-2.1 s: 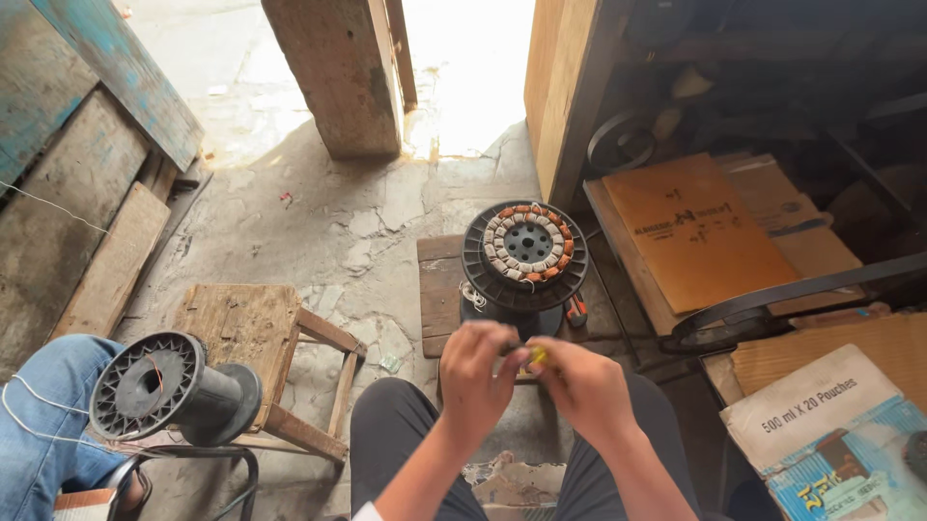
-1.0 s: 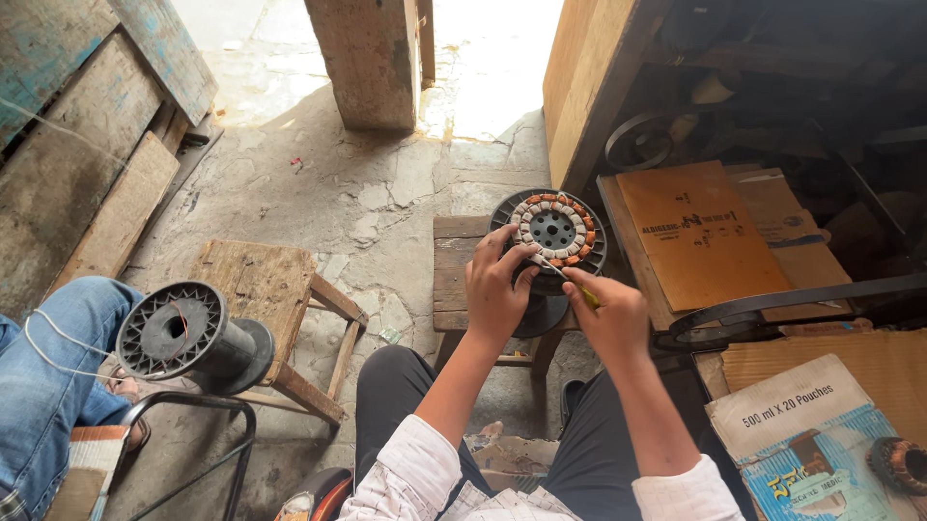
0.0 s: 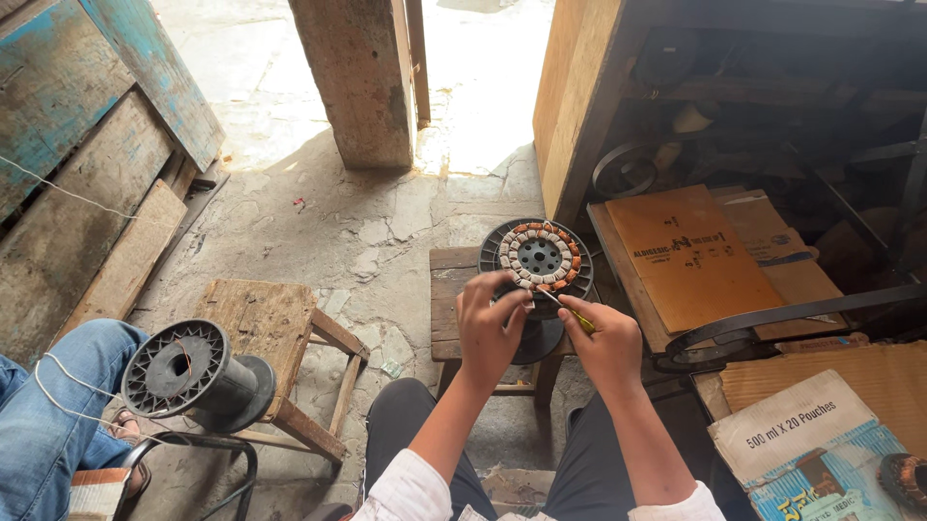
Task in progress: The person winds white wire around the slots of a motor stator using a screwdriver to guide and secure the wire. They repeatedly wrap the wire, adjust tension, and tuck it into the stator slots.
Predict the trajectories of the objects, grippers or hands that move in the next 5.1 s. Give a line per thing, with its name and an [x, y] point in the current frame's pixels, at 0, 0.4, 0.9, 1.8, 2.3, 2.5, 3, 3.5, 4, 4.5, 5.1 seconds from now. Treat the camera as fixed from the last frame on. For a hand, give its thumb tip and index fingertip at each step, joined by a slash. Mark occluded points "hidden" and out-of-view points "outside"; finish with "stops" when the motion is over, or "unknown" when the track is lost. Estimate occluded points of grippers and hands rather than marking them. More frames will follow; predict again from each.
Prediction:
yellow-handled screwdriver: [574, 314] [568, 309] [568, 310] [573, 309] [570, 313] [568, 315] [576, 346] [576, 317] [577, 317] [572, 321] [570, 315]
white wire: [530, 295] [523, 296] [527, 297] [528, 302] [527, 305] [527, 307] [538, 315] [540, 314] [541, 313] [541, 316] [534, 309]
left hand: [525, 306]/[525, 295] [527, 322]/[524, 317] [523, 321]/[525, 316] [519, 325]/[524, 315] [519, 325]/[524, 315] stops
right hand: [559, 310]/[561, 294] [553, 306]/[556, 291] [556, 305]/[554, 296] [558, 306]/[563, 291] [553, 309]/[556, 293] [552, 311]/[555, 299] [563, 347]/[562, 328] [560, 311]/[563, 297] stops

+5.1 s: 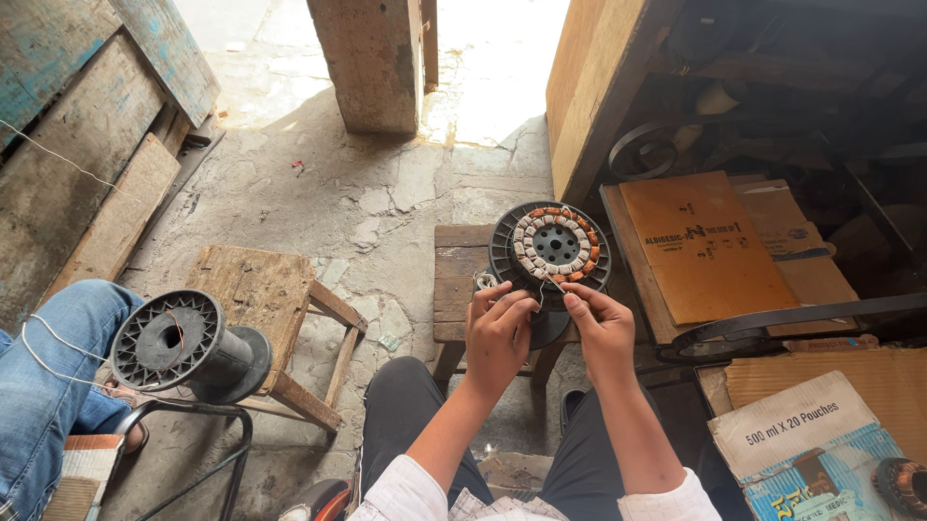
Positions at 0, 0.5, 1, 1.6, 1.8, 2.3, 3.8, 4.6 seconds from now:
yellow-handled screwdriver: [577, 301] [586, 284] [586, 281] [612, 263] [676, 257] [590, 294] [580, 293] [581, 294]
white wire: [540, 294] [552, 279] [543, 275] [583, 268] [556, 298] [556, 298] [553, 297] [545, 297]
left hand: [525, 315]/[535, 307] [538, 319]/[543, 291] [527, 322]/[539, 291] [525, 330]/[545, 297] [526, 332]/[544, 299] [530, 329]/[542, 294] [505, 367]/[491, 333] [537, 299]/[533, 264]
right hand: [568, 298]/[565, 285] [573, 282]/[569, 271] [572, 282]/[568, 270] [613, 260]/[605, 250] [693, 273]/[681, 251] [574, 291]/[578, 274] [564, 289]/[568, 276] [568, 289]/[567, 278]

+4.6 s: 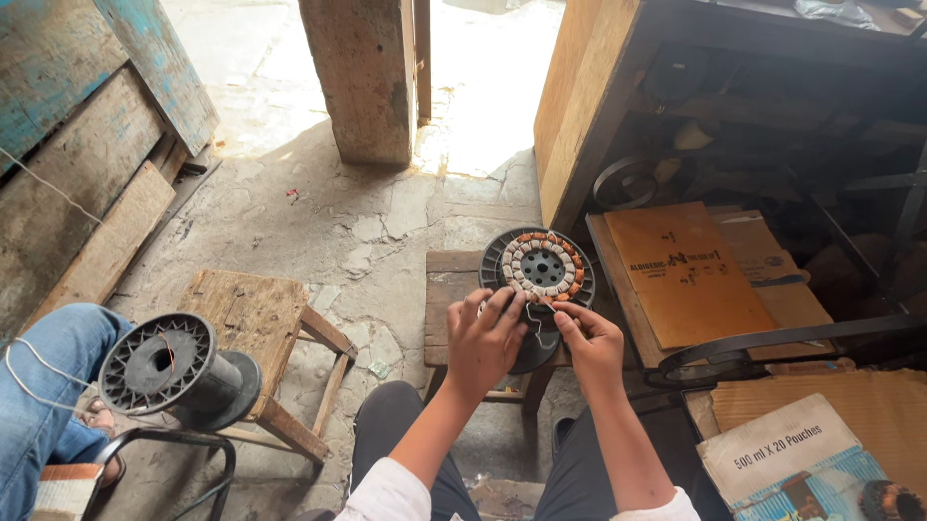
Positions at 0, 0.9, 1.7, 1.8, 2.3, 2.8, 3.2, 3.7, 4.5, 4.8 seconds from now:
yellow-handled screwdriver: [569, 318] [795, 458] [575, 316] [576, 314] [568, 315] [656, 340] [569, 323] [568, 322] [551, 326] [599, 345]
white wire: [535, 321] [539, 324] [536, 331] [535, 328] [537, 301] [532, 326] [532, 326] [531, 331] [530, 330] [558, 317]
left hand: [527, 323]/[522, 288] [529, 335]/[532, 299] [526, 339]/[525, 291] [525, 334]/[527, 288] [518, 336]/[524, 290] [510, 335]/[518, 291] [515, 338]/[523, 290] [505, 336]/[526, 291] stops
right hand: [557, 314]/[556, 303] [824, 479]/[803, 478] [559, 312]/[561, 301] [558, 310]/[557, 300] [562, 314]/[559, 302] [644, 344]/[651, 330] [553, 319]/[558, 304] [556, 316]/[559, 303] [546, 325]/[545, 313] [608, 363]/[601, 333]

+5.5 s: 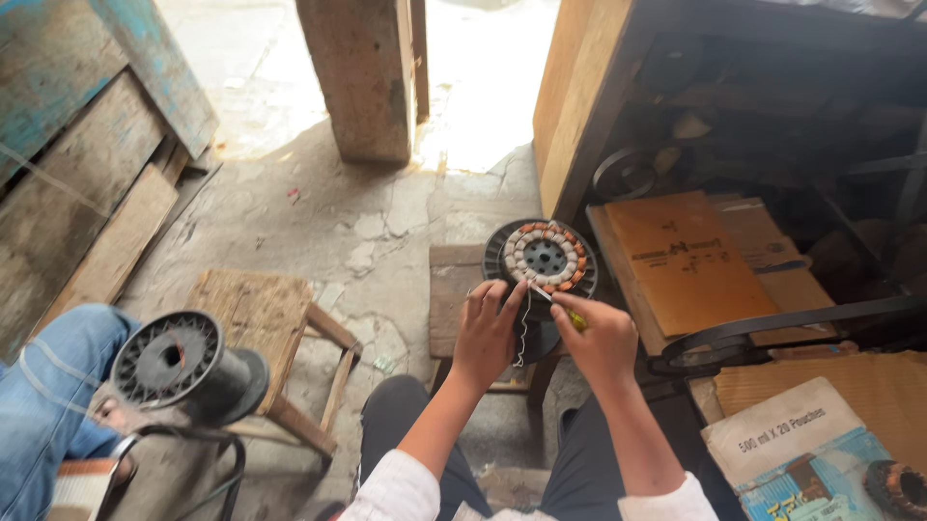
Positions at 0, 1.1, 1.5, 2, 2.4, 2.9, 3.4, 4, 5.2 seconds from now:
yellow-handled screwdriver: [568, 313] [563, 308] [555, 301] [559, 307] [558, 309] [549, 309] [549, 309] [558, 312] [528, 413]
white wire: [524, 327] [522, 317] [528, 298] [521, 319] [519, 319] [515, 324] [519, 314] [522, 313] [543, 319]
left hand: [507, 323]/[524, 278] [499, 319]/[527, 281] [579, 380]/[579, 359] outside outside [512, 276]/[511, 265] [518, 304]/[508, 272] stops
right hand: [554, 307]/[557, 293] [546, 304]/[549, 292] [544, 305]/[547, 293] [544, 303]/[546, 290] [541, 304]/[543, 292] [533, 303]/[537, 292] [534, 302]/[536, 293] [543, 307]/[544, 296] [519, 428]/[513, 419]

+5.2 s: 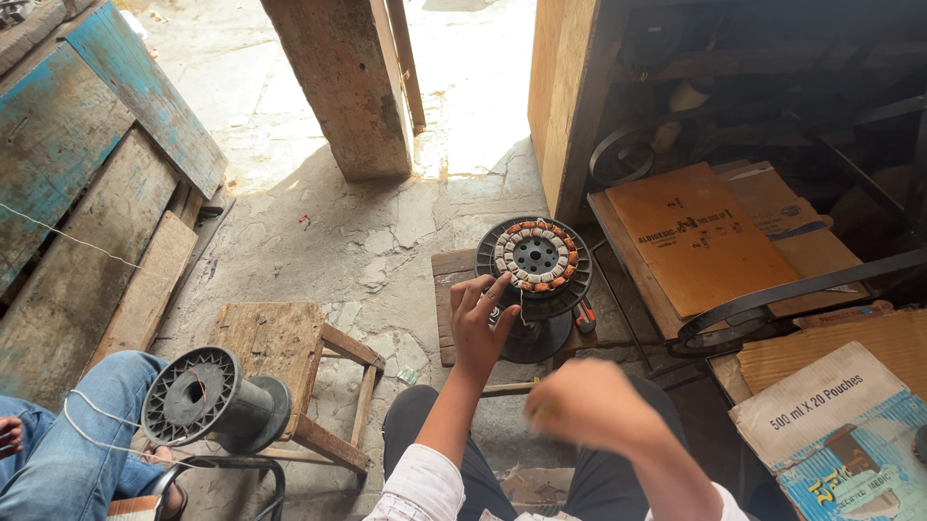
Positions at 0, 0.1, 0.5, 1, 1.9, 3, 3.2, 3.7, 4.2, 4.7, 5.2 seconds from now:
yellow-handled screwdriver: [545, 411] [564, 369] [566, 321] [567, 315] [565, 308] [533, 354] [507, 380] [536, 340] [561, 305] stops
white wire: [521, 307] [521, 307] [521, 307] [521, 307] [527, 333] [510, 315] [505, 331] [512, 304] [515, 328] [522, 331] [514, 329]
right hand: [537, 427]/[531, 418] [557, 370]/[559, 363] [546, 322]/[552, 308] [553, 313]/[557, 300] [551, 303]/[552, 297] [515, 353]/[514, 343] [488, 384]/[486, 371] [586, 496]/[576, 505] [548, 303]/[553, 291] stops

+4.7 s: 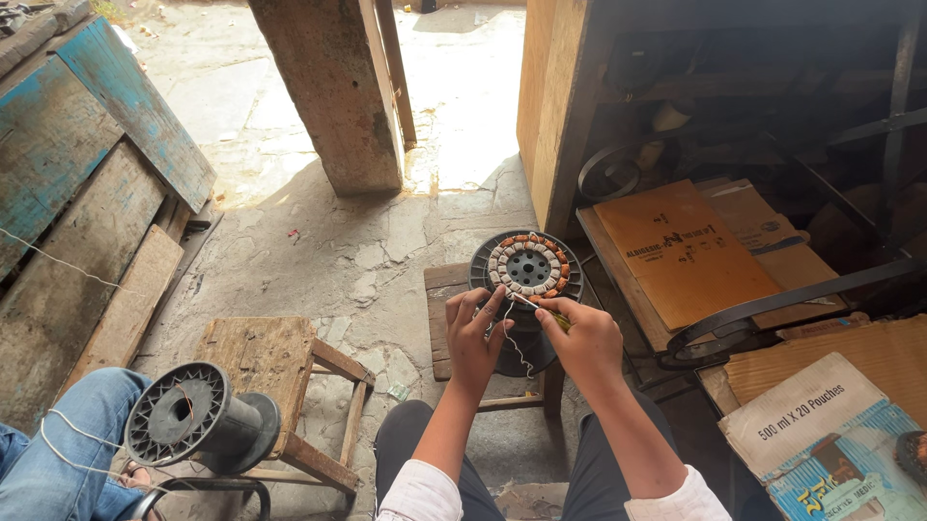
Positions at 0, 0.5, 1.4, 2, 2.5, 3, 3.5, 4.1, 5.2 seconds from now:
yellow-handled screwdriver: [552, 316] [553, 316] [547, 312] [561, 302] [613, 303] [767, 317] [554, 319] [554, 317] [553, 309]
white wire: [514, 344] [507, 342] [507, 334] [518, 332] [566, 299] [530, 349] [530, 349] [526, 334] [527, 336]
right hand: [538, 313]/[542, 304] [537, 313]/[539, 305] [534, 308]/[538, 300] [554, 302]/[547, 301] [622, 307]/[613, 298] [774, 309]/[762, 314] [541, 313]/[547, 304] stops

